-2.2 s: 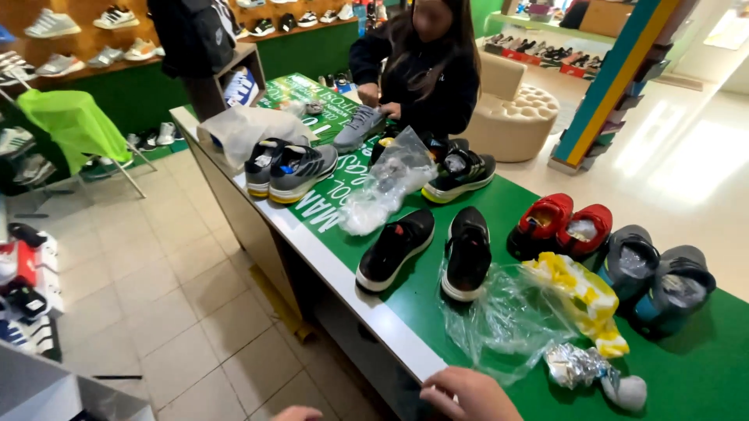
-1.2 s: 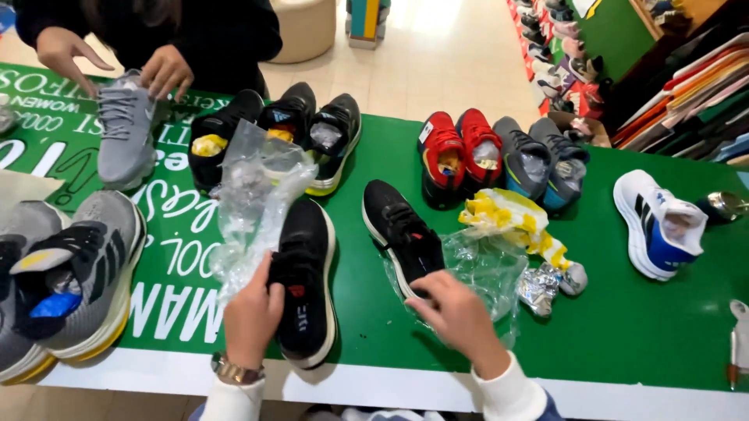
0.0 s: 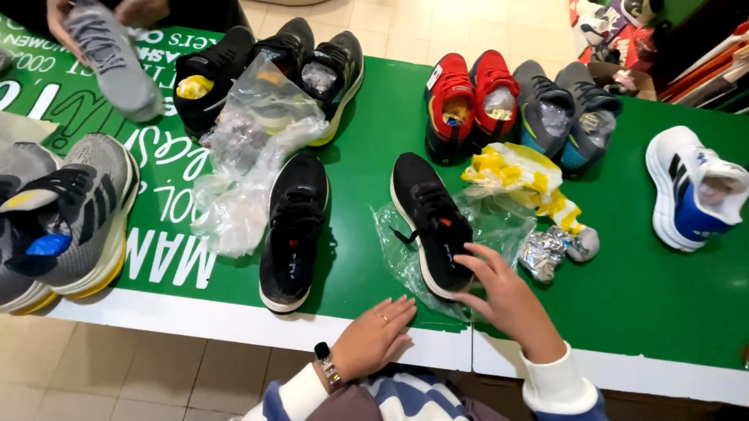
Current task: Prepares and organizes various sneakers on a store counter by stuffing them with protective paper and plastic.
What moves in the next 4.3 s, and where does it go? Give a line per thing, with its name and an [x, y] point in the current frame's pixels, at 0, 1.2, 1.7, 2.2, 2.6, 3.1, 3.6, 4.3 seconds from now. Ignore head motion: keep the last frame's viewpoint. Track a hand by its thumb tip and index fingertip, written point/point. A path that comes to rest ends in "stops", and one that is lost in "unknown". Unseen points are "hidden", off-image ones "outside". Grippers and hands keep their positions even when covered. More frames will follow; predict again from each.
black sneaker with white sole: [432, 225] [448, 226] [402, 284] [404, 266] stops
left hand: [406, 337]/[410, 304] [465, 241]/[424, 241] [398, 293]/[380, 297] [381, 309]/[362, 298] [406, 280]/[383, 261] [395, 284]/[383, 264] stops
right hand: [458, 295]/[463, 261] [515, 298]/[520, 288] [437, 303]/[441, 291] [506, 255]/[491, 259] [418, 272]/[421, 259] [431, 276]/[447, 258] [406, 280]/[396, 257] [451, 245]/[443, 241]

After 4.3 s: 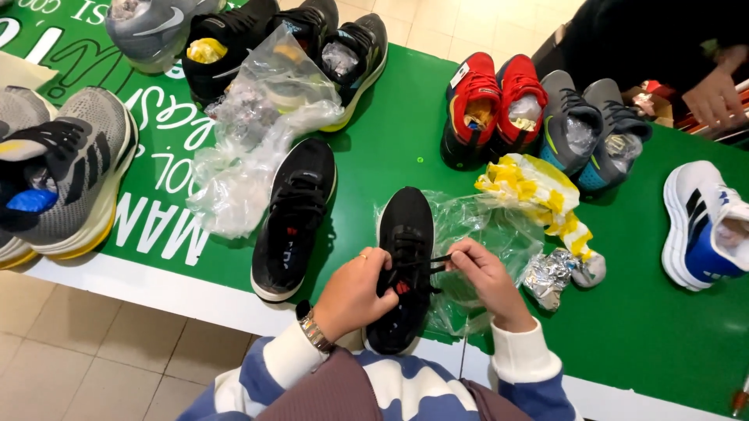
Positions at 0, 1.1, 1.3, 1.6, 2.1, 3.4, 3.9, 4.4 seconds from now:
left hand: [392, 292]/[386, 267] [379, 283]/[385, 262] [377, 283]/[367, 263] [384, 290]/[375, 270] [378, 288]/[373, 271] [380, 289]/[389, 250] [393, 289]/[383, 267] [396, 289]/[380, 266]
right hand: [457, 255]/[450, 249] [442, 294]/[440, 257] [441, 295]/[444, 267] [420, 289]/[409, 270] [415, 286]/[419, 276] [428, 284]/[420, 261] [414, 278]/[415, 263] [414, 269]/[416, 238]

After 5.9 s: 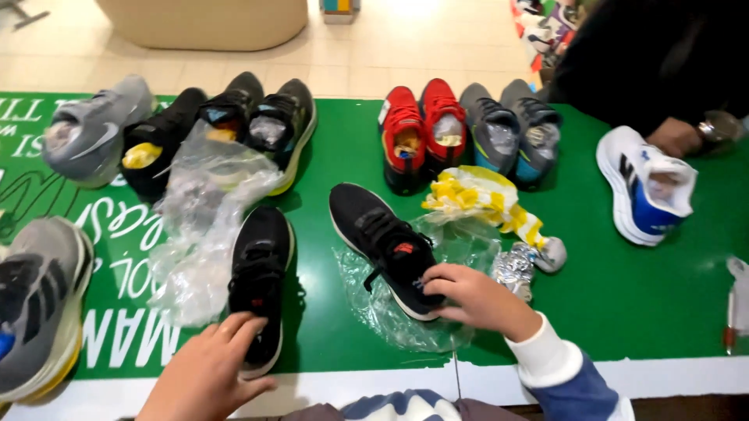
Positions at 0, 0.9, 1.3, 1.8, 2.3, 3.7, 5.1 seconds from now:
black sneaker with white sole: [387, 249] [405, 246] [405, 246] [405, 246] [405, 246] [388, 224] [337, 197]
black sneaker with white sole: [259, 287] [320, 323] [324, 321] [329, 319] [323, 332] [312, 322] [312, 322]
yellow and white plastic bag: [482, 201] [482, 201] [482, 201] [482, 201] [466, 204] [217, 343] [504, 275]
thin clear plastic bag: [419, 287] [419, 287] [419, 287] [419, 287] [419, 287] [419, 287] [464, 303]
left hand: [279, 377]/[269, 322] [328, 387]/[310, 377] [344, 332]/[340, 336] [332, 323]/[312, 317] [322, 319]/[308, 333] [178, 370]/[186, 336] [358, 373]/[332, 292]
right hand: [437, 318]/[430, 292] [359, 309]/[355, 296] [357, 316]/[353, 301] [358, 324]/[352, 303] [477, 207]/[489, 198] [408, 256]/[431, 234] [426, 268]/[420, 240]

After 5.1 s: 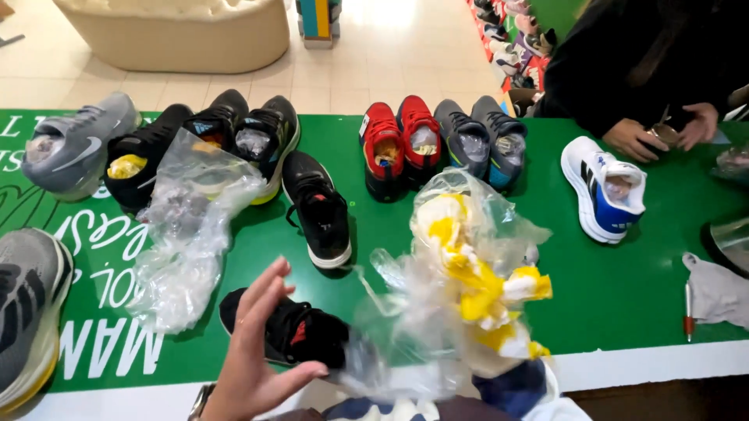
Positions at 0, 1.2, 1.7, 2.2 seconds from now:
black sneaker with white sole: [293, 331] [285, 322] [304, 364] [335, 363]
yellow and white plastic bag: [474, 275] [354, 365] [354, 345] [407, 393]
thin clear plastic bag: [439, 304] [325, 371] hidden hidden
left hand: [338, 373]/[312, 293] [304, 329]/[287, 334] [341, 345]/[324, 354] [242, 340]/[265, 332]
right hand: [402, 270]/[396, 245] [365, 363]/[343, 334] [355, 334]/[339, 313] [396, 371]/[376, 347]

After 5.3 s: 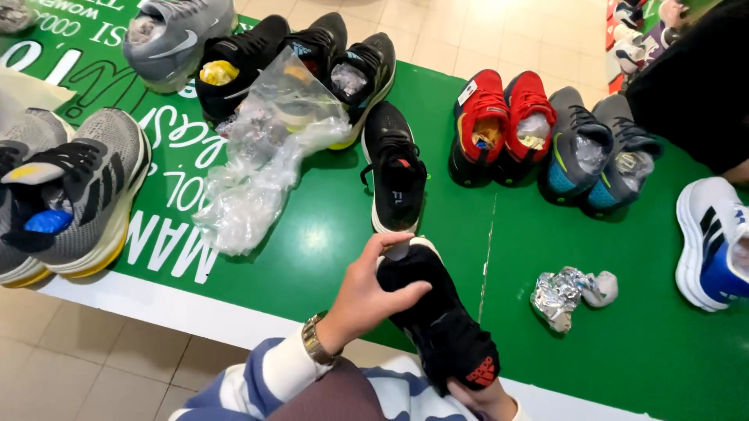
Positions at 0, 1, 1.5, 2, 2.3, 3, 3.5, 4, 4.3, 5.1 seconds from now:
black sneaker with white sole: [435, 316] [499, 360] [457, 361] [442, 342] [422, 310] [377, 301] [388, 293] stops
crumpled silver foil paper: [557, 297] [557, 297] [557, 297] [557, 297] [557, 297] [557, 297] [557, 297] [509, 302] [507, 314] [583, 355]
bunch of translucent whitish plastic: [267, 158] [267, 158] [267, 158] [267, 158] [267, 158] [267, 158] [267, 158] [267, 158] [267, 158] [284, 151]
left hand: [425, 292]/[412, 236] [433, 371]/[466, 323] [425, 319]/[448, 318] [392, 304]/[419, 307] [346, 266]/[383, 283] [312, 239]/[318, 239] [332, 297]/[333, 298] [348, 315]/[345, 312] [346, 326]/[343, 324] [244, 259]/[246, 234]

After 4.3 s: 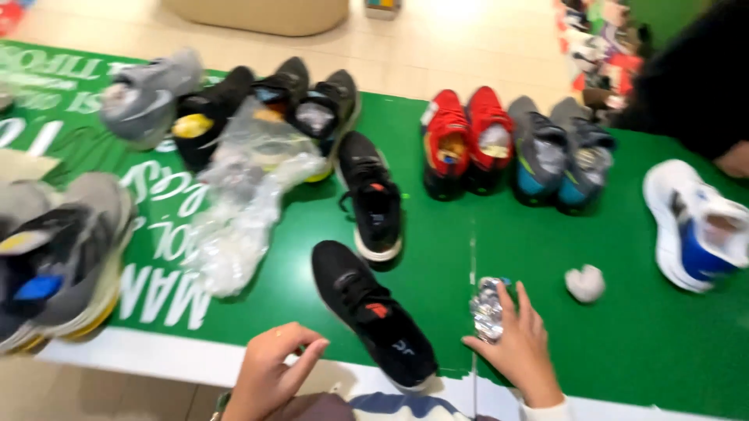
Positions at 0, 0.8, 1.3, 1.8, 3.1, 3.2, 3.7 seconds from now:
crumpled silver foil paper: [488, 309] [543, 342] stops
bunch of translucent whitish plastic: [243, 201] [238, 182] [445, 275] [460, 235] [475, 262] stops
crumpled printed paper ball: [234, 178] [234, 178] [234, 178] [227, 162] [476, 286] [449, 301] [449, 334]
left hand: [323, 346]/[320, 345] [213, 294]/[212, 269] [294, 275]/[288, 244] [230, 180]/[202, 161] [423, 407]/[410, 310] [422, 400]/[400, 289] [422, 364]/[418, 305]
right hand: [468, 334]/[501, 279] [500, 336]/[550, 291] [449, 305]/[489, 285] [446, 293]/[443, 259] [454, 289]/[461, 249] [434, 303]/[437, 261] [440, 359]/[452, 305]

